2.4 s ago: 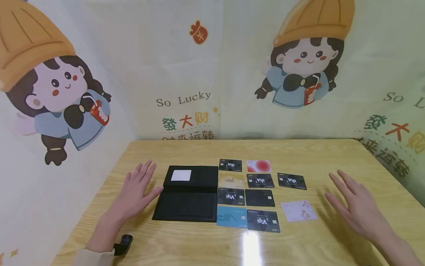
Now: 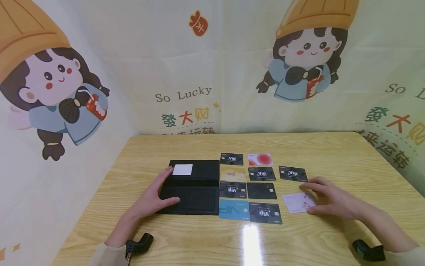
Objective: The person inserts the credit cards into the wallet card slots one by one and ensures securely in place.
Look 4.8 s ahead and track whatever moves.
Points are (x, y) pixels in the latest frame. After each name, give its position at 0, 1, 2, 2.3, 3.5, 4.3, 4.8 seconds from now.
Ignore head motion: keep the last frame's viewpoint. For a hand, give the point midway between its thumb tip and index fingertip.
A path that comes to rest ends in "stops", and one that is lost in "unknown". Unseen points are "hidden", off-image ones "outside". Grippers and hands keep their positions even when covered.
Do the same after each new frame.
pale pink patterned card: (299, 202) (299, 202) (303, 202) (301, 199) (230, 194) (224, 198) (224, 196)
right hand: (304, 202) (304, 203) (309, 206) (309, 204) (236, 198) (229, 201) (228, 197)

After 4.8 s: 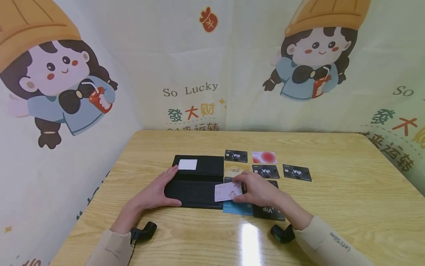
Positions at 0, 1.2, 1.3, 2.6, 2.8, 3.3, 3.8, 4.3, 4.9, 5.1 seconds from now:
pale pink patterned card: (228, 191) (222, 195) stops
right hand: (232, 193) (229, 199) (226, 199) (219, 198) (222, 198) (244, 200) (267, 209) (275, 213) stops

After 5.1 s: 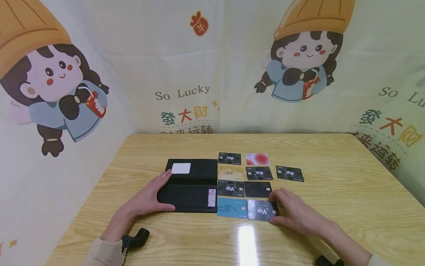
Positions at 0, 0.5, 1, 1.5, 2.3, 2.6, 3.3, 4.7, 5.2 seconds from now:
black VIP card: (263, 211) (262, 210) (263, 212) (261, 205) (241, 194) (234, 193) (224, 195) (219, 195) (218, 198)
right hand: (268, 214) (268, 214) (270, 215) (269, 209) (249, 197) (241, 196) (230, 197) (226, 199) (225, 201)

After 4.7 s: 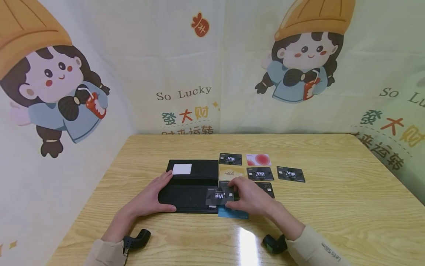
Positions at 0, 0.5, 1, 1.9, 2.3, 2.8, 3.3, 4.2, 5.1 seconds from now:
black VIP card: (220, 196) (219, 198) (216, 199) (212, 198) (211, 199) stops
right hand: (226, 199) (226, 201) (222, 202) (216, 202) (212, 202) (210, 202) (210, 202) (227, 204) (241, 213)

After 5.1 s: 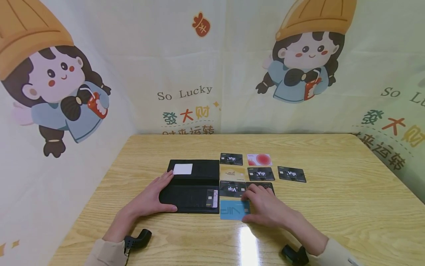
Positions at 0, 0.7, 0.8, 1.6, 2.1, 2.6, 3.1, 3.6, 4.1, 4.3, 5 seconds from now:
teal VIP card: (234, 210) (235, 209) (235, 209) (234, 213) (234, 208) (224, 199) (217, 195) (216, 196) stops
right hand: (242, 213) (242, 213) (242, 213) (241, 217) (241, 212) (232, 202) (225, 198) (223, 199) (222, 196) (223, 197) (219, 200)

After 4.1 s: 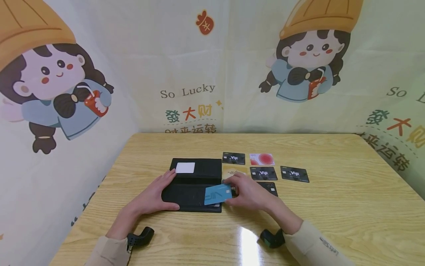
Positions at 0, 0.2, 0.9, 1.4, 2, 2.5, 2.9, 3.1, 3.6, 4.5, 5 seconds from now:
teal VIP card: (218, 194) (219, 195) (215, 196) (215, 196) (210, 196) stops
right hand: (224, 195) (225, 197) (221, 199) (224, 200) (212, 200) (209, 200) (210, 199) (218, 198) (237, 193) (267, 192) (268, 191)

